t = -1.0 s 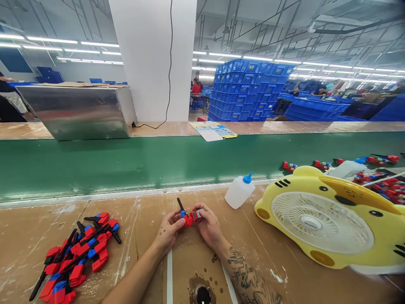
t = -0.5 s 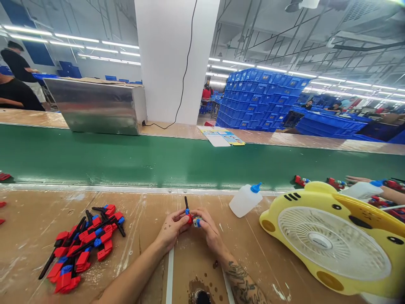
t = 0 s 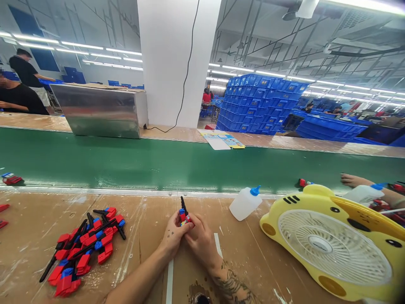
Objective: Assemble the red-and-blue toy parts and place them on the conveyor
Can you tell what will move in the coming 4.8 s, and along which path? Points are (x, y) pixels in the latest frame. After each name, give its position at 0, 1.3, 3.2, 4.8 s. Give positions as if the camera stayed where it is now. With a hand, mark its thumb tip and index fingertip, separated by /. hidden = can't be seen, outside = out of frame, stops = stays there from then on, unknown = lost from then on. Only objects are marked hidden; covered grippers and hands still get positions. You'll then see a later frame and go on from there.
red-and-blue toy arm with black gun: (183, 211) (186, 177) (213, 182) (213, 182)
red toy robot torso: (185, 220) (187, 183) (212, 188) (212, 188)
left hand: (193, 225)/(189, 213) (197, 187)/(191, 178) (185, 231)/(201, 221) (181, 233)/(178, 241)
right hand: (188, 232)/(188, 215) (201, 214)/(200, 209) unknown

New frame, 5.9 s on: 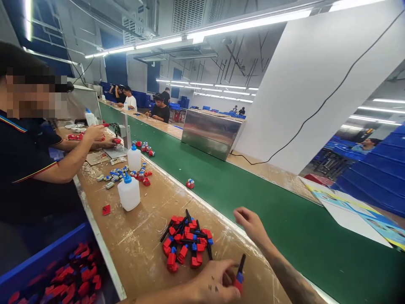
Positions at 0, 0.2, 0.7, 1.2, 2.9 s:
red-and-blue toy arm with black gun: (239, 277) (233, 273) (236, 282) outside outside
red toy robot torso: (190, 183) (190, 183) (253, 233) outside outside
left hand: (236, 291)/(242, 272) (239, 302)/(238, 292) (234, 296)/(237, 281) outside outside
right hand: (233, 212)/(232, 219) (194, 185)/(195, 182) (242, 232)/(238, 217) outside outside

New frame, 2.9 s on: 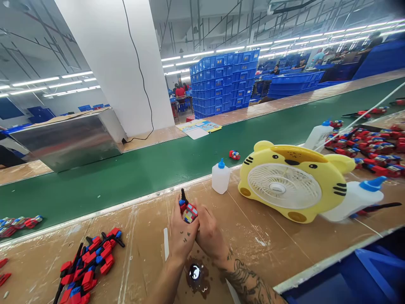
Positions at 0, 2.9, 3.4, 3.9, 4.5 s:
red-and-blue toy arm with black gun: (184, 203) hidden hidden (222, 158) (222, 158)
red toy robot torso: (190, 215) hidden hidden (221, 161) (221, 161)
red-and-blue toy arm with black gun: hidden (131, 242) (139, 233) (147, 225) (153, 239)
red toy robot torso: (33, 222) (33, 222) (60, 215) (48, 228) (195, 215)
left hand: (198, 213)/(184, 195) (150, 236)/(150, 233) unknown
right hand: (193, 219)/(192, 200) (119, 215)/(129, 216) (69, 217)/(74, 209) (75, 224)/(67, 213) (200, 215)/(199, 199)

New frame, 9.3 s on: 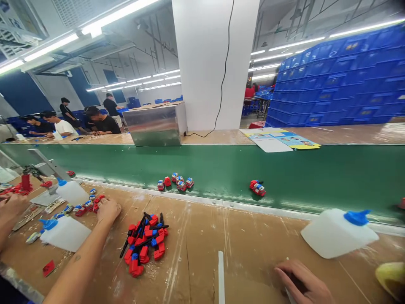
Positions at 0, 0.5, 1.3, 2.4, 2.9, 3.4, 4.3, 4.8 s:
red-and-blue toy arm with black gun: hidden hidden hidden hidden (120, 293) outside outside outside
red toy robot torso: (189, 183) (189, 183) (186, 181) (267, 262) outside outside outside outside

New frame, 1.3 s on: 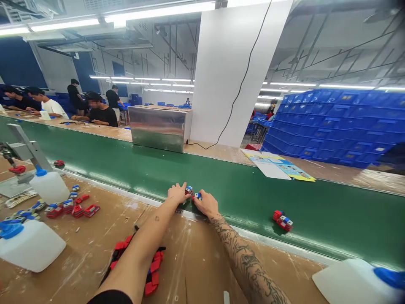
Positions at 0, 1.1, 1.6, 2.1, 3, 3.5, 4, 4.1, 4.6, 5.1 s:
red-and-blue toy arm with black gun: hidden hidden outside outside hidden hidden outside outside (271, 251) (238, 202)
red toy robot torso: (198, 197) outside outside outside hidden outside outside outside (275, 267) hidden
left hand: (190, 195)/(185, 185) (144, 249)/(145, 240) outside/(118, 287) outside outside outside outside outside (285, 271)/(262, 234) (239, 207)/(233, 200)
right hand: (196, 196)/(199, 196) (280, 286)/(267, 272) outside outside unknown

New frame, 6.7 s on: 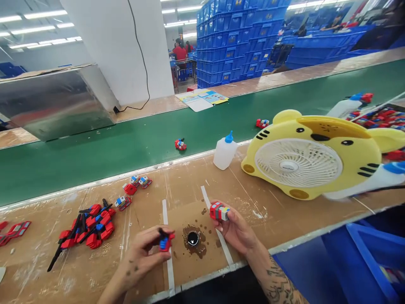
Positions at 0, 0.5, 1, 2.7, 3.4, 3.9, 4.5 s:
red-and-blue toy arm with black gun: (165, 241) (196, 248) (186, 214) (192, 140) stops
red toy robot torso: (220, 213) (220, 215) (203, 218) (194, 144) stops
red-and-blue toy arm with black gun: (65, 241) (65, 241) (65, 241) (65, 241) (90, 243) (109, 243) (145, 230)
red toy robot torso: (145, 182) (145, 182) (145, 182) (153, 184) (202, 205) (207, 210) (211, 214)
left hand: (170, 252)/(173, 234) (193, 250)/(207, 249) (194, 225)/(192, 205) (171, 155)/(167, 144) unknown
right hand: (228, 211)/(213, 203) (228, 218)/(215, 204) (199, 231)/(200, 206) (153, 187)/(154, 181) (209, 201)/(204, 198) (215, 218)/(204, 202) (217, 220)/(209, 205)

